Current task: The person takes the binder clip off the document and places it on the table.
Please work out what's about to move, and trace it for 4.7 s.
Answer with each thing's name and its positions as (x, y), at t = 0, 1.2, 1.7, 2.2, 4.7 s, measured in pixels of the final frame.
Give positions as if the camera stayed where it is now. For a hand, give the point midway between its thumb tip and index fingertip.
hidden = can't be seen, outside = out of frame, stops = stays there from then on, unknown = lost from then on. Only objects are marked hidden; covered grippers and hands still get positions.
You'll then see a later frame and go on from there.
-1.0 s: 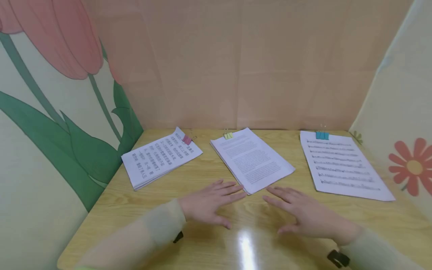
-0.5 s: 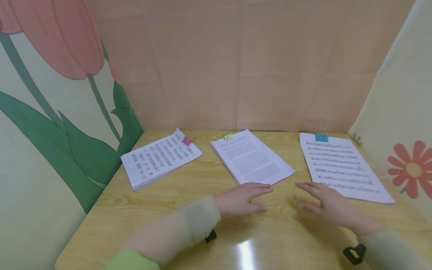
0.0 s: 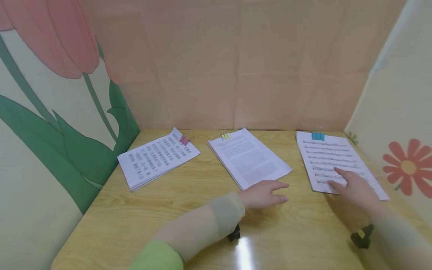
stack of sheet music: (335, 164) hidden (332, 179) (331, 186) (334, 205)
teal binder clip: (318, 137) hidden (324, 148) (325, 154) (328, 165)
left hand: (297, 191) (307, 195) (309, 198) (306, 199) (305, 216)

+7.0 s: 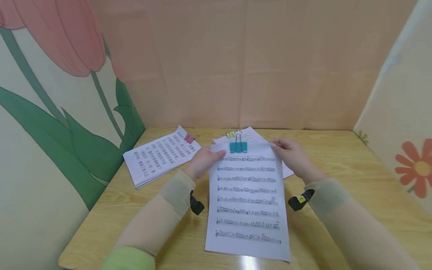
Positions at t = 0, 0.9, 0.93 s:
right hand: (278, 145) (246, 133) (246, 134)

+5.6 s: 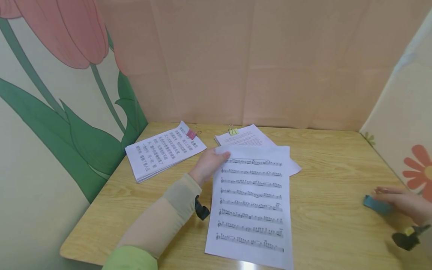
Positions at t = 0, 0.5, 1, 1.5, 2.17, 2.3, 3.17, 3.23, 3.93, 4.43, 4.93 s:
stack of sheet music: (251, 202) (253, 202) (263, 206) (282, 211) (307, 225) (310, 226) (310, 230) (310, 230) (313, 229) (315, 227) (320, 219)
stack of small-print text pages: (252, 140) (252, 140) (252, 140) (252, 140) (252, 140) (252, 140) (262, 151) (261, 152) (246, 153) stops
yellow binder clip: (234, 131) (234, 131) (234, 131) (234, 131) (234, 131) (234, 131) (234, 131) (234, 131) (225, 129) stops
left hand: (240, 153) (241, 153) (252, 155) (273, 161) (297, 173) (299, 176) (282, 182) (279, 182) (260, 181) stops

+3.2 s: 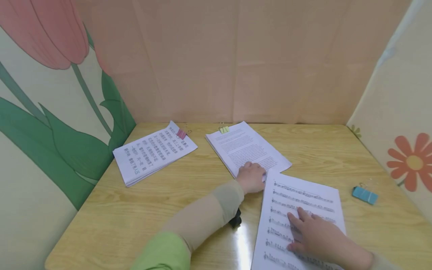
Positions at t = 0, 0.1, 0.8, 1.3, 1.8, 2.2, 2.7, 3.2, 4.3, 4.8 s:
stack of sheet music: (301, 225) (301, 225) (303, 224) (305, 223) (310, 214) (314, 198) (312, 175) (313, 161) (325, 154) (325, 154)
stack of small-print text pages: (247, 153) (247, 153) (232, 154) (232, 154) (230, 153) (231, 156) (234, 164) (236, 169) (236, 170) (236, 179)
yellow binder clip: (224, 130) (224, 130) (215, 128) (215, 129) (214, 129) (215, 131) (222, 134) (224, 138) (225, 139) (229, 144)
left hand: (273, 179) (270, 179) (251, 179) (252, 178) (250, 180) (244, 185) (239, 195) (238, 201) (238, 205) (237, 216)

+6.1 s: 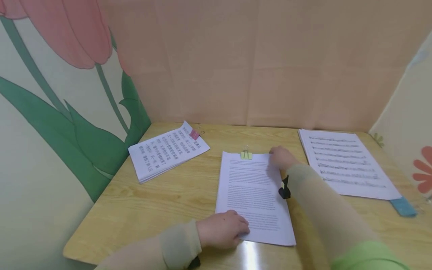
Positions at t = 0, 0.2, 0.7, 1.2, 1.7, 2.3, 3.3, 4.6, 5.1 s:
stack of small-print text pages: (254, 195) (254, 195) (253, 194) (252, 203) (254, 212) (254, 210) (255, 207) (254, 211) (253, 211)
yellow binder clip: (246, 155) (246, 155) (247, 150) (245, 154) (245, 158) (249, 156) (252, 157) (253, 158) (255, 154)
left hand: (252, 237) (252, 237) (258, 231) (238, 154) (233, 152) (237, 157) stops
right hand: (280, 156) (279, 153) (282, 150) (283, 153) (284, 157) (289, 157) (255, 146) (256, 151) (259, 146)

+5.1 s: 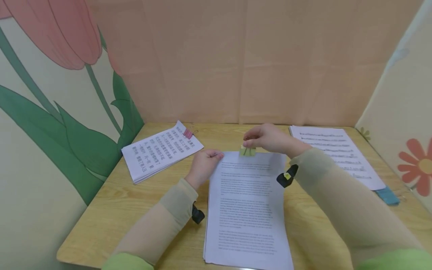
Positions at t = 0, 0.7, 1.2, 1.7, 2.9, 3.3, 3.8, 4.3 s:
stack of small-print text pages: (247, 206) (245, 205) (243, 206) (243, 205) (243, 201) (244, 201) (243, 198) (243, 196)
yellow binder clip: (248, 151) (265, 142) (288, 143) (295, 169) (288, 177) stops
right hand: (251, 143) (271, 133) (295, 136) (300, 161) (293, 169) (293, 170) (294, 165) (281, 169)

